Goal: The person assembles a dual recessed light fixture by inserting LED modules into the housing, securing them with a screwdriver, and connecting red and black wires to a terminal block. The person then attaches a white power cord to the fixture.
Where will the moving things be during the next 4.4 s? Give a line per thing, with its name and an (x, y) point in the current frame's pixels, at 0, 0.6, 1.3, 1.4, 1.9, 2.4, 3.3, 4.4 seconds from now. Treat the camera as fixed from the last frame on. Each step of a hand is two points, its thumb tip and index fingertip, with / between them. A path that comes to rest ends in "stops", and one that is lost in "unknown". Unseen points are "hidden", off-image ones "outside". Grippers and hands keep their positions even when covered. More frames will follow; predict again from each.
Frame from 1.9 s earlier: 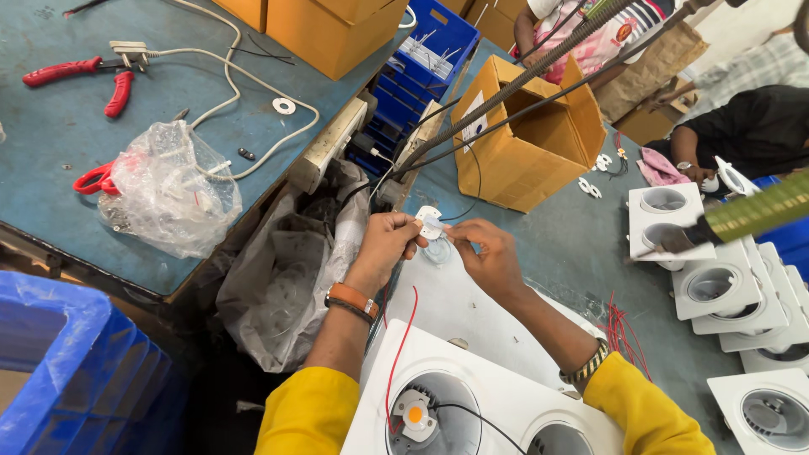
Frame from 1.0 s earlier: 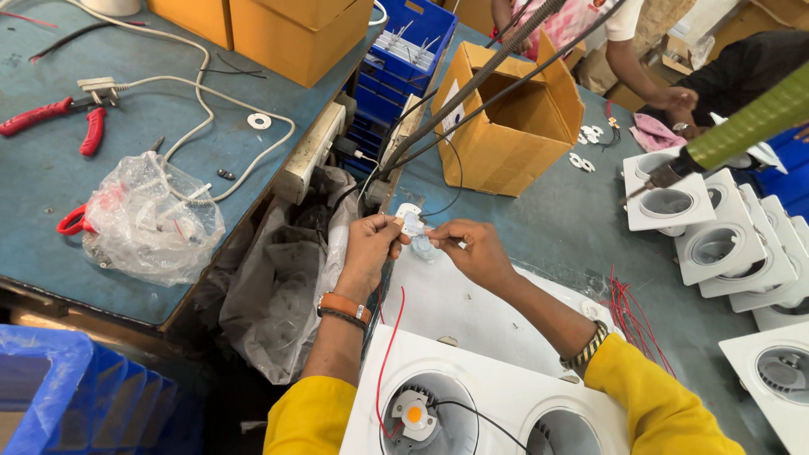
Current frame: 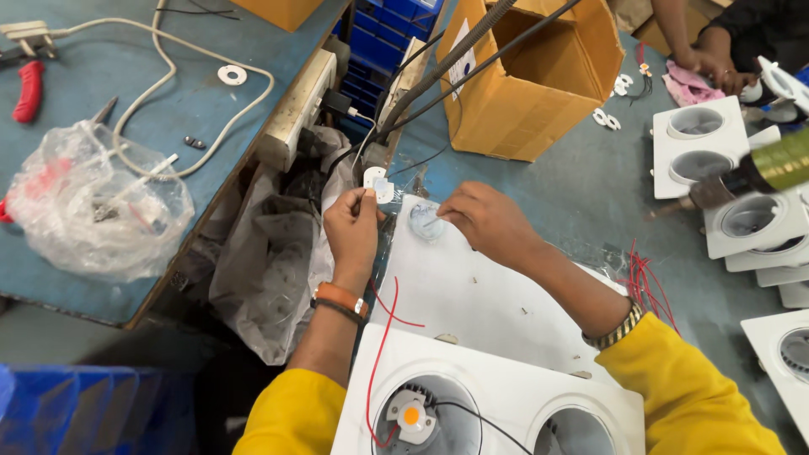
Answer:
white LED module with red and black wires: (378, 186) (381, 188) (383, 188) (383, 188) (382, 189) (382, 190) (416, 205) (416, 213)
small paste applicator strip: (432, 221) (424, 223) (430, 228) (432, 229) (428, 235) (423, 250) (432, 205) (433, 214)
left hand: (371, 192)/(379, 197) (375, 193)/(380, 196) (376, 193)/(382, 198) (376, 194)/(382, 199) (375, 194)/(381, 199) (375, 194)/(381, 199) (407, 208)/(417, 218) (405, 213)/(415, 221)
right hand: (449, 220)/(447, 216) (429, 219)/(428, 219) (436, 223)/(431, 222) (443, 226)/(438, 226) (439, 233)/(435, 233) (438, 246)/(433, 245) (452, 211)/(447, 201) (452, 226)/(447, 220)

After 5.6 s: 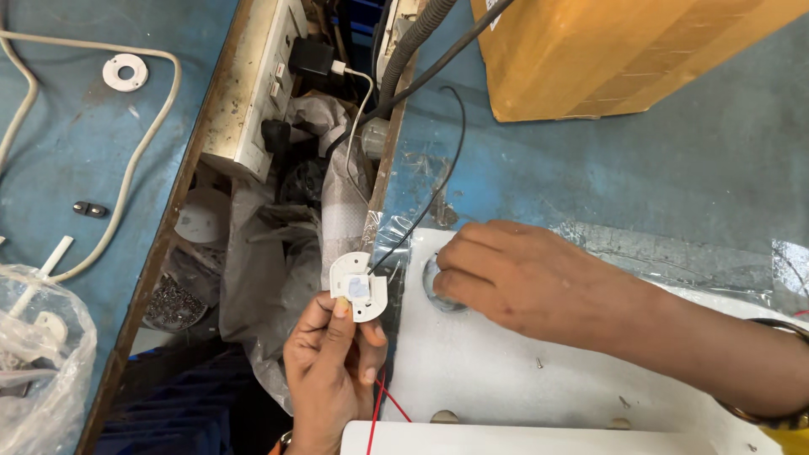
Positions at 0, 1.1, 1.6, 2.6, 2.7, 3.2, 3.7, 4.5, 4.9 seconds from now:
white LED module with red and black wires: (358, 287) (353, 290) (355, 289) (352, 283) (352, 282) (351, 278) (348, 275) (358, 267) (356, 268)
left hand: (341, 305)/(365, 304) (336, 306)/(360, 313) (338, 302)/(363, 311) (335, 301)/(356, 305) (334, 301)/(356, 305) (334, 298)/(355, 307) (330, 293)/(351, 302) (340, 284)/(361, 297) (337, 286)/(358, 299)
right hand: (474, 298)/(450, 286) (484, 284)/(459, 266) (463, 286)/(448, 278) (458, 330)/(472, 325) (461, 337)/(471, 330) (468, 348)/(474, 335) (477, 300)/(456, 291) (484, 281)/(479, 276) (477, 298)/(484, 304)

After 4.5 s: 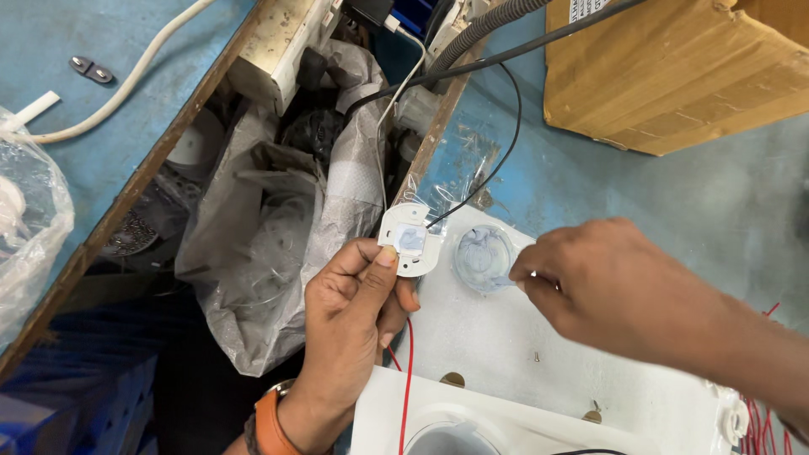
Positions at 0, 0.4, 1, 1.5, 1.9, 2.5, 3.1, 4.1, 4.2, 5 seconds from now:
white LED module with red and black wires: (410, 239) (409, 239) (406, 241) (402, 242) (407, 253) (426, 276) (429, 277) (430, 279) (430, 280) (426, 274)
small paste applicator strip: (501, 281) (499, 289) (489, 292) (476, 291) (500, 262) (460, 271) (456, 272) (454, 284) (451, 285) (456, 272)
left hand: (386, 252)/(404, 270) (385, 253)/(402, 272) (384, 254)/(404, 272) (379, 256)/(399, 276) (382, 264)/(400, 278) (406, 283)/(419, 295) (408, 285)/(422, 298) (410, 287)/(424, 299) (410, 286)/(424, 299) (405, 280)/(419, 293)
right hand: (527, 284)/(518, 280) (515, 299)/(516, 308) (498, 298)/(506, 304) (497, 295)/(495, 303) (523, 272)/(514, 267) (490, 293)/(487, 282) (484, 290)/(482, 282) (485, 293)/(488, 292) (479, 299)/(482, 295) (488, 284)/(484, 272)

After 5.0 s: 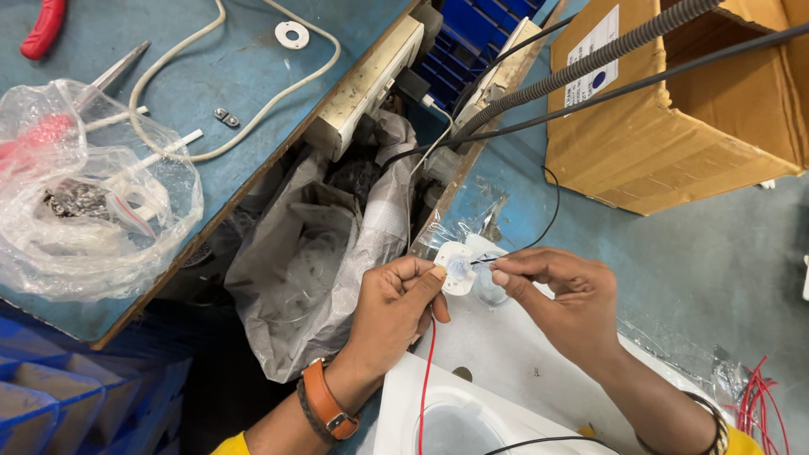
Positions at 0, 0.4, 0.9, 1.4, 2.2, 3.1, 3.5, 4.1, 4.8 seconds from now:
white LED module with red and black wires: (456, 268) (458, 256) (476, 261) outside outside outside outside outside outside
small paste applicator strip: (480, 268) (509, 293) hidden hidden hidden hidden hidden hidden hidden
left hand: (439, 271)/(449, 284) (438, 261)/(448, 276) (453, 262)/(458, 277) outside outside outside outside outside outside
right hand: (506, 279)/(504, 268) (531, 300)/(529, 291) outside/(678, 443) outside outside outside outside outside outside

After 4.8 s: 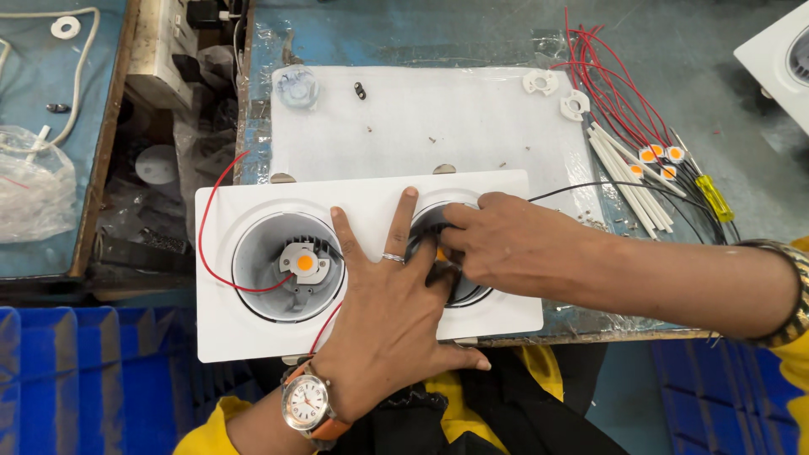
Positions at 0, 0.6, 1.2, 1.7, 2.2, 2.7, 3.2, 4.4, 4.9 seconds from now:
white LED module with red and black wires: (441, 254) (444, 254) (446, 251) (447, 247) (433, 253) (450, 243) (456, 238) (456, 241) (447, 252)
left hand: (486, 368)/(445, 261) (489, 364)/(444, 266) (495, 361)/(444, 269) (481, 341)/(445, 265) (457, 352)/(426, 280) (492, 340)/(443, 262) (491, 340)/(434, 274) (479, 334)/(431, 296) (489, 351)/(432, 287)
right hand: (488, 268)/(483, 257) (562, 248)/(499, 229) (654, 234)/(655, 220) (621, 209)/(625, 200) (583, 226)/(579, 215) (571, 233)/(573, 226) (684, 150)/(691, 133) (497, 168)/(498, 151) unknown

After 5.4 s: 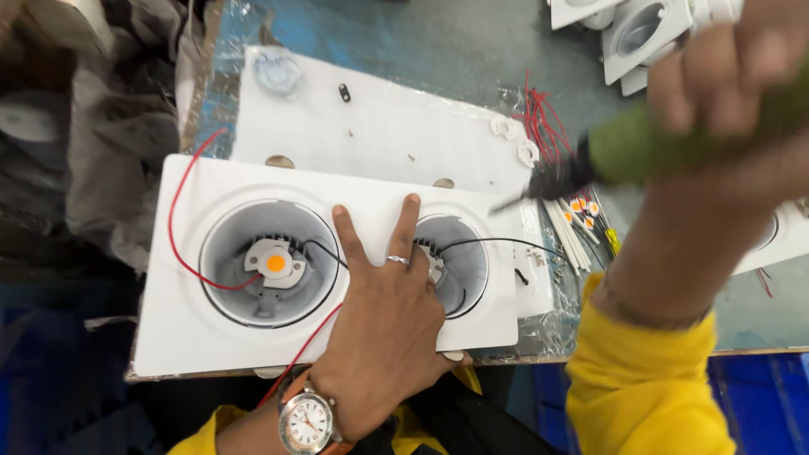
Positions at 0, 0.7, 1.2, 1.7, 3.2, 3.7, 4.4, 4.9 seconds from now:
white LED module with red and black wires: (432, 264) (435, 253) (435, 254) (432, 256) (425, 257) (422, 259) (418, 249) hidden
green electric screwdriver: (657, 142) (626, 221) (610, 220) (593, 225) hidden hidden hidden (609, 100)
left hand: (461, 372)/(401, 309) (463, 351)/(403, 307) (461, 347)/(406, 296) (457, 346)/(405, 301) (466, 352)/(429, 258) (463, 352)/(419, 270) (403, 347)/(372, 231) (398, 349)/(361, 233)
right hand: outside (786, 268)/(671, 184) (797, 286)/(654, 188) (767, 306)/(621, 195) (590, 190)/(578, 189) (524, 246)/(523, 241) (571, 244)/(570, 228) (412, 259)/(399, 247)

